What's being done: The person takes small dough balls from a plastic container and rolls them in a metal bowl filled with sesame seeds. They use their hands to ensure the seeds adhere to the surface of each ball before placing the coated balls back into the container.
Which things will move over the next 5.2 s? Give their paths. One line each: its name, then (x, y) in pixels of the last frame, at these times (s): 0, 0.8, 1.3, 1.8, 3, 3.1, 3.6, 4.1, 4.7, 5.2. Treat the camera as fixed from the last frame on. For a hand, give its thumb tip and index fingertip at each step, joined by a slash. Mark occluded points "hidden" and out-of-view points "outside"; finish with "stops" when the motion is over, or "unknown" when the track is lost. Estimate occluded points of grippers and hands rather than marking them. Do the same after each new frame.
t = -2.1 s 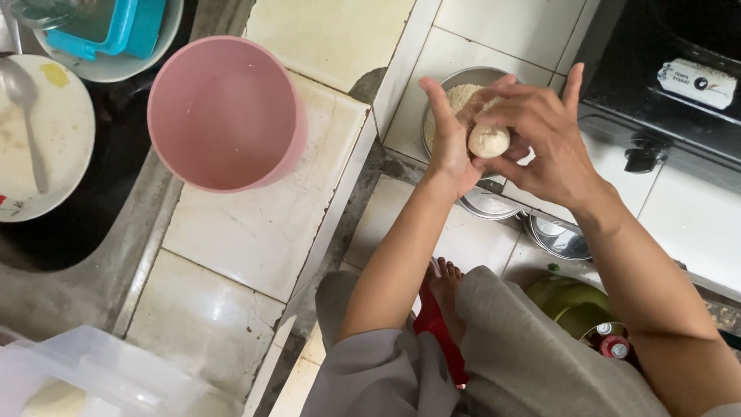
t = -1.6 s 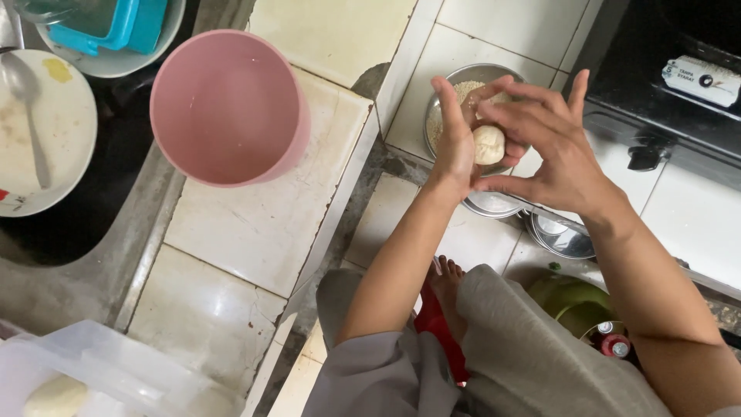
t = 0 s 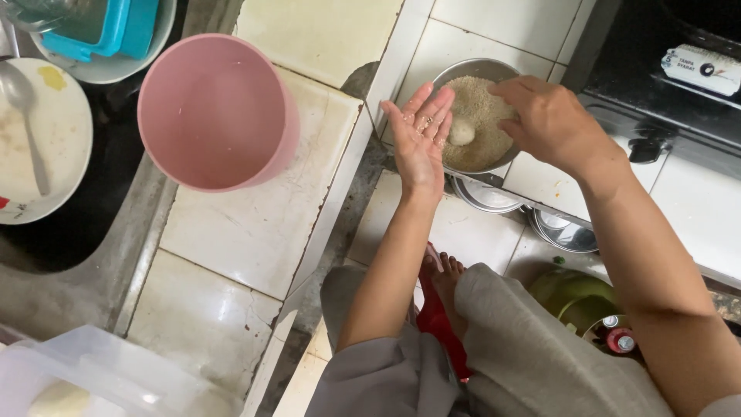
right hand: (506, 122)/(493, 86) (463, 153)/(457, 125) (493, 122)/(489, 107) (466, 156)/(467, 112) (473, 155)/(465, 103) (469, 154)/(459, 106) (468, 142)/(459, 109) (462, 147)/(453, 111) (467, 154)/(469, 109) (457, 153)/(457, 114)

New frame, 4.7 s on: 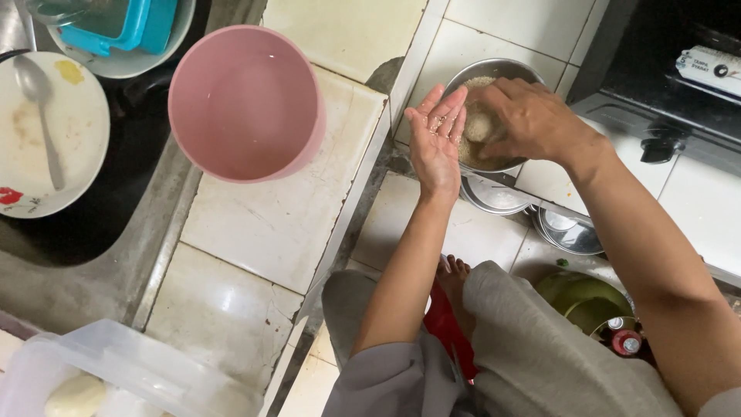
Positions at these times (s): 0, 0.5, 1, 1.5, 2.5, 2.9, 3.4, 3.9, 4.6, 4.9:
sesame-coated dough ball: (478, 127) (478, 122) (476, 130) (483, 120) (497, 123) (500, 122) (497, 126) (503, 122) stops
left hand: (403, 113)/(438, 86) (403, 112)/(438, 85) (407, 113)/(441, 88) (403, 112)/(438, 85) (486, 64)/(506, 74) (454, 67)/(512, 77) (453, 69)/(523, 90) (461, 65)/(513, 72) (466, 68)/(513, 67) (482, 61)/(522, 65)
right hand: (482, 155)/(484, 110) (473, 154)/(472, 114) (475, 156)/(470, 99) (486, 150)/(476, 109) (488, 147)/(491, 107) (490, 150)/(492, 102) (489, 151)/(486, 95) (490, 150)/(494, 109) (486, 156)/(501, 87) (484, 152)/(499, 88)

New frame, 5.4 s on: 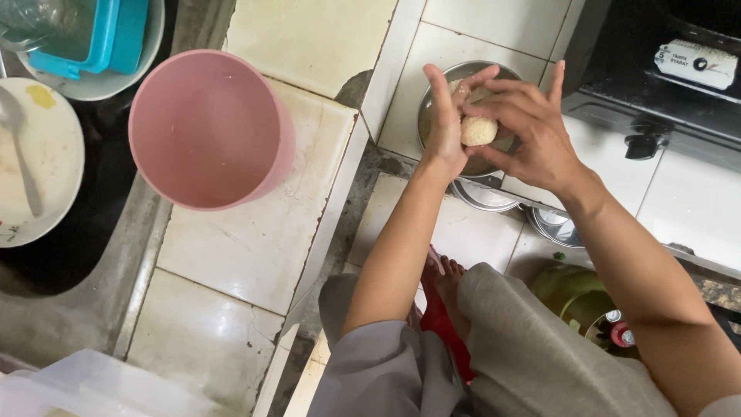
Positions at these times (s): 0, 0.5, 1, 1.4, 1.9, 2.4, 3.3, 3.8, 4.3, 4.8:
left hand: (425, 69)/(500, 70) (434, 68)/(505, 85) (428, 69)/(501, 82) (422, 65)/(500, 69) (419, 66)/(485, 73) (418, 64)/(495, 73) (437, 62)/(500, 101) (422, 63)/(503, 74) (427, 64)/(499, 80) (427, 70)/(505, 117)
right hand: (466, 149)/(468, 110) (462, 170)/(462, 103) (470, 163)/(464, 104) (471, 137)/(471, 91) (456, 156)/(465, 87) (468, 144)/(470, 107) (471, 166)/(468, 86) (468, 151)/(479, 107) (464, 147)/(467, 115) (466, 172)/(468, 114)

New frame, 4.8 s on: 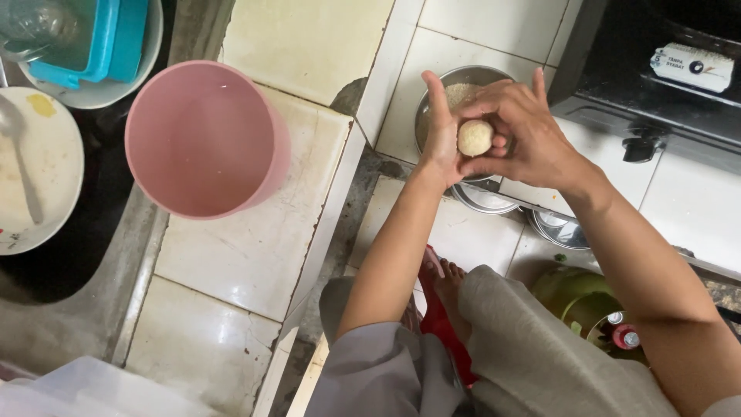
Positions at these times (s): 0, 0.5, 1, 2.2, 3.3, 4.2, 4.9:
left hand: (425, 75)/(503, 121) (428, 73)/(495, 78) (432, 71)/(503, 93) (422, 71)/(503, 92) (427, 72)/(506, 88) (429, 67)/(499, 96) (430, 72)/(499, 86)
right hand: (464, 176)/(466, 118) (475, 146)/(464, 106) (464, 168)/(467, 94) (461, 175)/(463, 91) (469, 174)/(466, 110) (468, 162)/(470, 112) (477, 152)/(465, 120)

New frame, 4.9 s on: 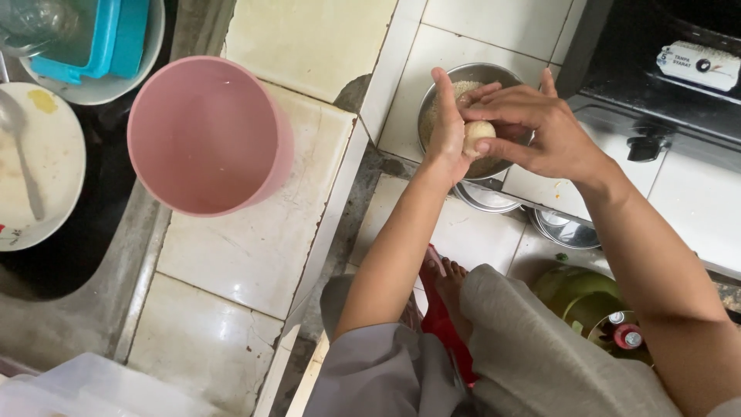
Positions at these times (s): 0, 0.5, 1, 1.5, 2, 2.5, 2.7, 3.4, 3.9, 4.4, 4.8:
left hand: (433, 70)/(503, 84) (432, 72)/(502, 79) (431, 69)/(495, 82) (425, 72)/(505, 93) (421, 73)/(499, 79) (425, 73)/(503, 81) (424, 74)/(498, 75) (400, 79)/(494, 69) (430, 72)/(502, 75) (418, 73)/(501, 80) (435, 71)/(509, 81)
right hand: (479, 151)/(468, 119) (474, 160)/(479, 114) (474, 160)/(466, 113) (475, 165)/(474, 92) (469, 175)/(464, 113) (471, 174)/(463, 108) (473, 159)/(472, 111) (467, 159)/(465, 93) (469, 165)/(470, 117) (473, 163)/(479, 122) (478, 173)/(486, 118)

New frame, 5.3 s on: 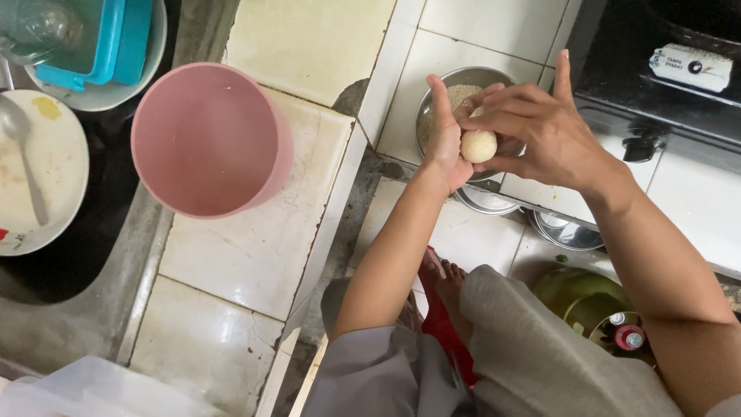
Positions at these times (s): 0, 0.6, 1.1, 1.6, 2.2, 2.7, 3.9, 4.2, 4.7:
sesame-coated dough ball: (478, 145) (477, 145) (477, 137) (479, 140) (482, 140) (486, 130) (485, 127) (485, 132) (487, 124)
left hand: (428, 76)/(501, 88) (428, 77)/(505, 94) (420, 74)/(495, 86) (441, 73)/(498, 84) (435, 76)/(510, 80) (414, 82)/(501, 72) (415, 89)/(496, 75) (416, 87)/(494, 73) (436, 78)/(497, 73)
right hand: (475, 167)/(464, 121) (478, 175)/(465, 118) (471, 155)/(466, 119) (471, 163)/(469, 119) (472, 169)/(473, 117) (475, 155)/(481, 108) (477, 154)/(472, 103) (478, 150)/(469, 114) (478, 158)/(482, 106)

